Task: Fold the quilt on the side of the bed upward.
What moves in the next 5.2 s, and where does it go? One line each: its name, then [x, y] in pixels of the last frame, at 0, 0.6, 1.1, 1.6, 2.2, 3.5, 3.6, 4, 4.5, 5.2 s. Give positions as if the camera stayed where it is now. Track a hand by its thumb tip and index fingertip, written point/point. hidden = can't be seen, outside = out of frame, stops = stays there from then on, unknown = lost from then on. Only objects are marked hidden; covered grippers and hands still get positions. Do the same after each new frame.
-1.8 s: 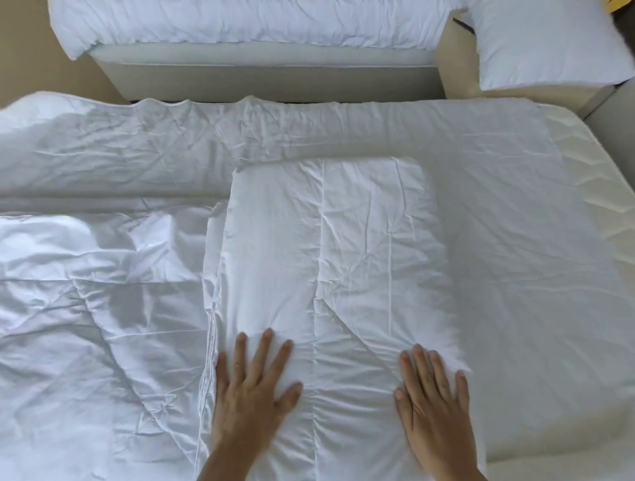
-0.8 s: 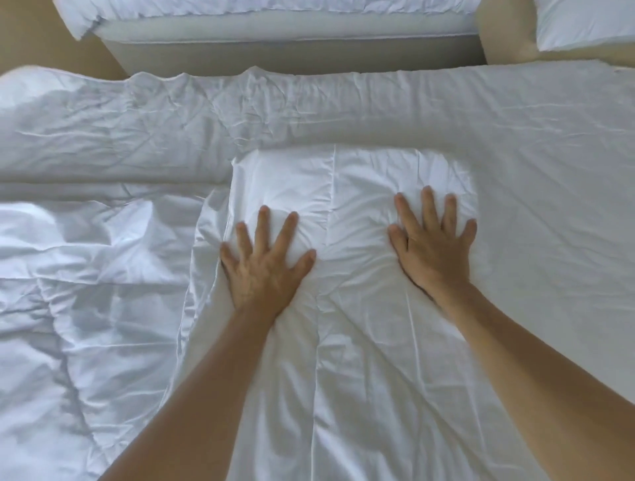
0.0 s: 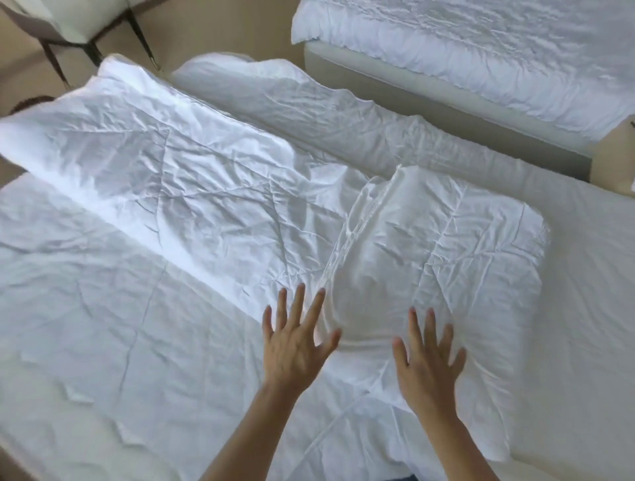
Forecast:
white quilt: [308, 243] [308, 243] [308, 243] [308, 243] [308, 243] [308, 243] [308, 243] [308, 243] [308, 243] [162, 144]
left hand: [338, 329]/[319, 290] outside unknown
right hand: [397, 341]/[411, 316] outside unknown

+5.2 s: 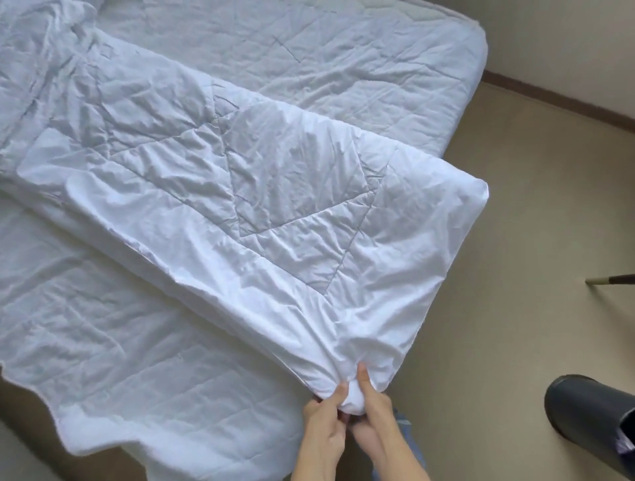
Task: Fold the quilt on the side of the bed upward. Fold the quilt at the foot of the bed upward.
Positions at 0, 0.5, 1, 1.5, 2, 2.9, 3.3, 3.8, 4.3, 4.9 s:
white quilt: [218, 178] [249, 200] [254, 209] [222, 195] [113, 150] [111, 137] [125, 144] stops
left hand: [357, 391]/[353, 391] [333, 368]/[330, 370] [327, 393]/[321, 396] [242, 280]/[245, 247] [116, 216]/[156, 204] [24, 169]/[13, 142] [30, 157]/[26, 130] [63, 136]/[80, 123] [155, 107]/[153, 77] [106, 128]/[121, 109]
right hand: [350, 367]/[344, 380] [360, 383]/[360, 378] [356, 382]/[351, 369] [371, 393]/[374, 375] [19, 131]/[38, 111] [11, 155]/[34, 135] [89, 185]/[105, 161] [139, 196]/[162, 176] [195, 121]/[213, 101] [165, 152]/[195, 144]

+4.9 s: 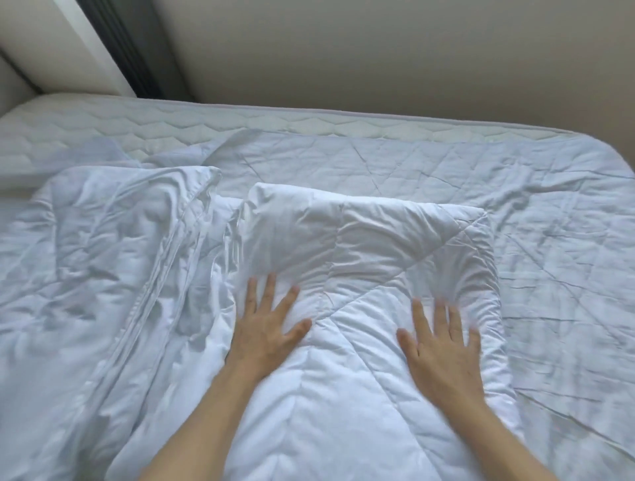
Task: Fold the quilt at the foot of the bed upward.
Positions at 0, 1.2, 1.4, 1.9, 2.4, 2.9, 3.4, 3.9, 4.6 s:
white quilt: [223, 327] [223, 327] [223, 327] [233, 324] [173, 324] [134, 283] [126, 269] stops
left hand: [307, 318]/[293, 283] [264, 433]/[258, 377] [307, 453]/[301, 386] outside/[363, 413] outside/[67, 257] outside outside [7, 301]/[20, 269] [35, 176]/[35, 141]
right hand: [403, 331]/[417, 306] outside/[480, 459] outside outside outside outside outside [51, 314]/[78, 277] [84, 185]/[103, 154]

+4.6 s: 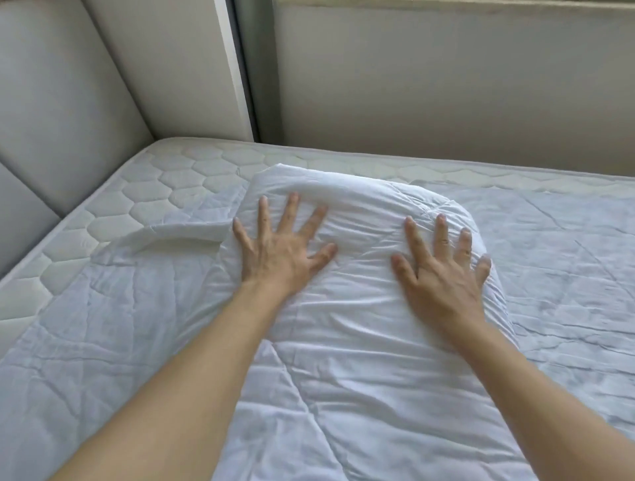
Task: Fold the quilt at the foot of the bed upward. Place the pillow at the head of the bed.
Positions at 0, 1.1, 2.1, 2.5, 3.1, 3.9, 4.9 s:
white quilt: [357, 327] [357, 327] [353, 359] [355, 367] [223, 353] [8, 307] outside
left hand: [333, 242]/[320, 202] [310, 239]/[295, 215] [251, 334]/[219, 328] [246, 334]/[220, 349] [52, 289]/[46, 316] outside outside
right hand: [398, 254]/[412, 218] [388, 245]/[401, 224] [466, 384]/[473, 401] [473, 394]/[471, 410] [342, 371]/[363, 390] [50, 306]/[84, 315] outside

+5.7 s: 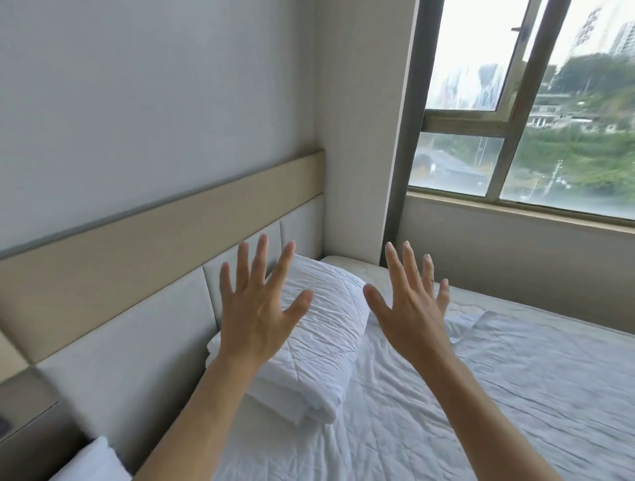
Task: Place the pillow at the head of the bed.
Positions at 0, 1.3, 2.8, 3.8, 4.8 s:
white pillow: [94, 464] [94, 464] outside [257, 290] [264, 276]
left hand: [308, 288]/[288, 244] outside outside [233, 252]/[230, 268] [230, 291]/[223, 299]
right hand: [370, 285]/[391, 243] outside outside [309, 283]/[311, 279] [311, 327]/[313, 330]

